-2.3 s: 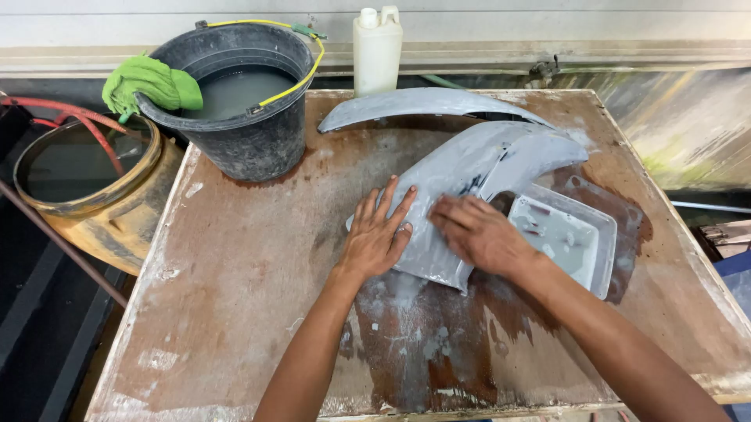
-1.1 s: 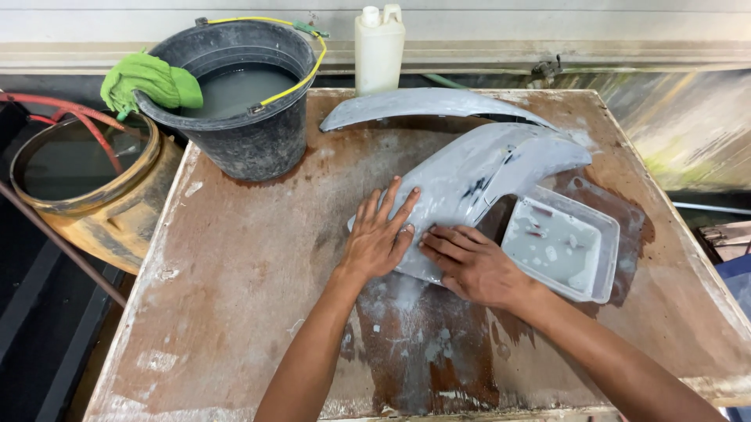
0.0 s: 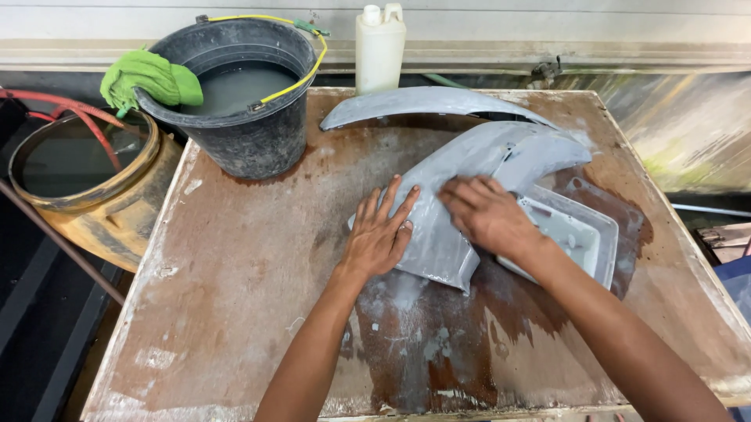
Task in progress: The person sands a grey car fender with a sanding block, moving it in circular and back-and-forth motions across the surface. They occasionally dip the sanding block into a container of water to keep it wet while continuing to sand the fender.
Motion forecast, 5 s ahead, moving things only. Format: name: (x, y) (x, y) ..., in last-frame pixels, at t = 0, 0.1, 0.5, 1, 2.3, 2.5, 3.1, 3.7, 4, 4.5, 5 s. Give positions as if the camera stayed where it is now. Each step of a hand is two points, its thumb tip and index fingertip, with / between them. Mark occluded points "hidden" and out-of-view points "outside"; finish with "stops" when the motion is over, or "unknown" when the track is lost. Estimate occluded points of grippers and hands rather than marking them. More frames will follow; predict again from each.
right hand: (449, 208)/(441, 198) (446, 214)/(438, 203) (449, 202)/(443, 193) (452, 198)/(445, 188) (450, 221)/(441, 210) (449, 253)/(436, 243) (446, 266)/(435, 259) (443, 240)/(436, 231) (442, 256)/(432, 250) (446, 232)/(438, 223) (446, 210)/(436, 201)

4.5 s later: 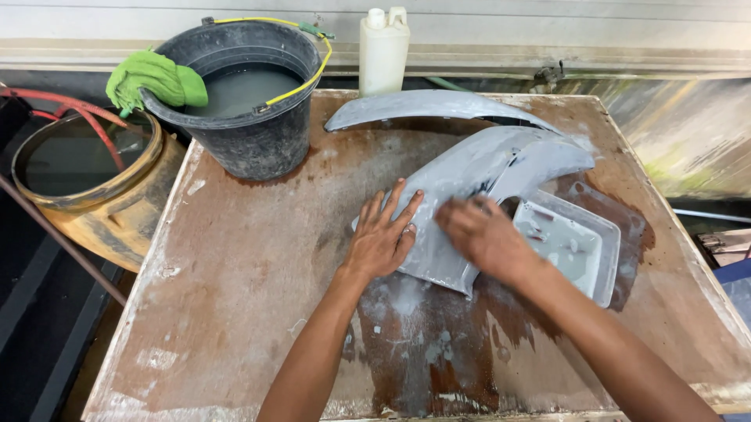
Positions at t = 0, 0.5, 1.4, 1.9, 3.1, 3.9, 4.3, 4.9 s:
left hand: (408, 229)/(420, 194) (408, 229)/(421, 195) (408, 229)/(420, 194) (408, 229)/(420, 195) (417, 238)/(401, 187) (418, 225)/(421, 187) stops
right hand: (448, 235)/(441, 227) (449, 213)/(438, 205) (445, 219)/(437, 209) (441, 247)/(431, 238) (455, 245)/(445, 228) (447, 288)/(440, 265) (443, 240)/(440, 218) (438, 234)/(437, 213)

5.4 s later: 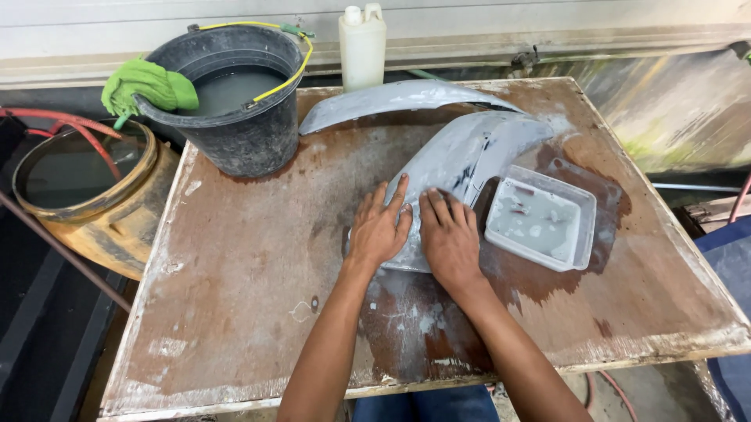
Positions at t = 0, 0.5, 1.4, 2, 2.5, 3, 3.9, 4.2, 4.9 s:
right hand: (423, 212)/(421, 192) (427, 215)/(426, 197) (429, 213)/(431, 191) (437, 236)/(435, 215) (422, 239)/(436, 209) (428, 235)/(434, 203) (423, 242)/(437, 209) (419, 228)/(433, 196) (423, 235)/(438, 201)

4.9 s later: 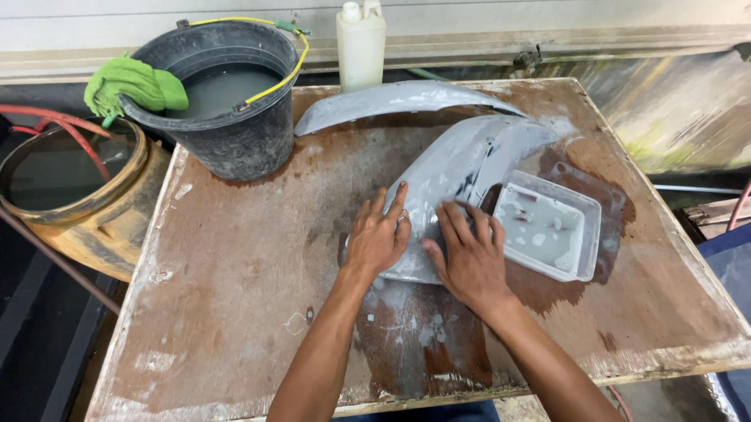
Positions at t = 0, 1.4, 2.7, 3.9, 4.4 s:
small dark sanding block: hidden (450, 212) (454, 260) (475, 170) (460, 246)
right hand: (423, 243)/(439, 208) (421, 255)/(433, 219) (450, 311)/(440, 273) (462, 213)/(457, 177) (462, 285)/(449, 250)

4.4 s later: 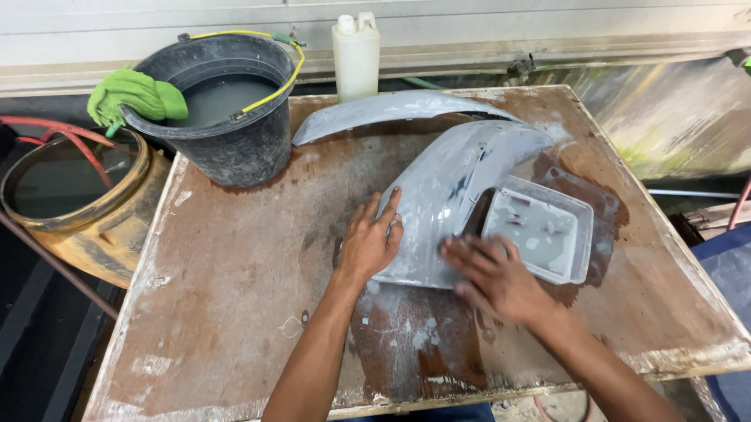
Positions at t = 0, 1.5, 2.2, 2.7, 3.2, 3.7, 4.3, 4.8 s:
wide grey fender panel: (447, 183) (438, 163) (445, 182) stops
small dark sanding block: (451, 246) (444, 171) (513, 225) (486, 177) (427, 218) (418, 231) hidden hidden
right hand: (454, 285)/(441, 251) (436, 217)/(430, 183) (516, 232)/(513, 228) (500, 181)/(485, 173) (427, 260)/(417, 242) (420, 264)/(413, 248) (433, 221)/(432, 212) (436, 219)/(432, 218)

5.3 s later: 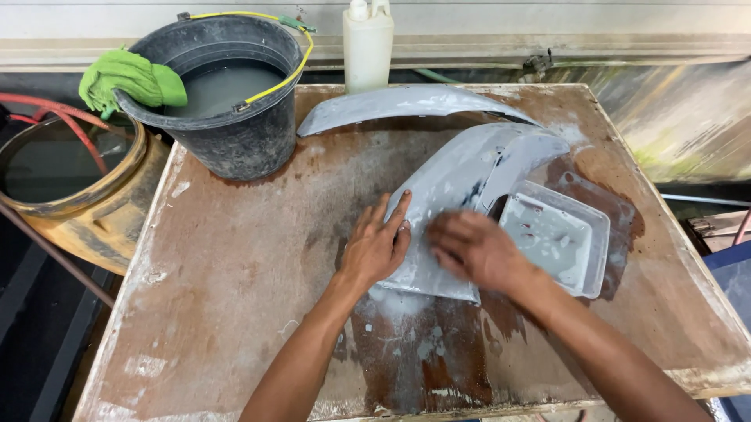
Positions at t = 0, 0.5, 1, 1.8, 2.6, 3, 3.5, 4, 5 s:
small dark sanding block: (435, 225) (428, 241) (430, 239) (442, 206) (451, 188) (451, 192) (438, 215) (444, 218) (446, 203)
left hand: (402, 224)/(409, 191) (402, 226)/(409, 193) (402, 225)/(408, 193) (422, 256)/(407, 196) (421, 301)/(414, 208) (421, 300)/(414, 210) (422, 299)/(414, 210) (422, 275)/(417, 209) (398, 214)/(391, 178)
right hand: (431, 250)/(426, 241) (436, 262)/(426, 258) (438, 267)/(423, 256) (447, 238)/(434, 228) (454, 216)/(445, 205) (452, 220)/(443, 205) (441, 243)/(429, 233) (455, 240)/(445, 232) (449, 223)/(440, 210)

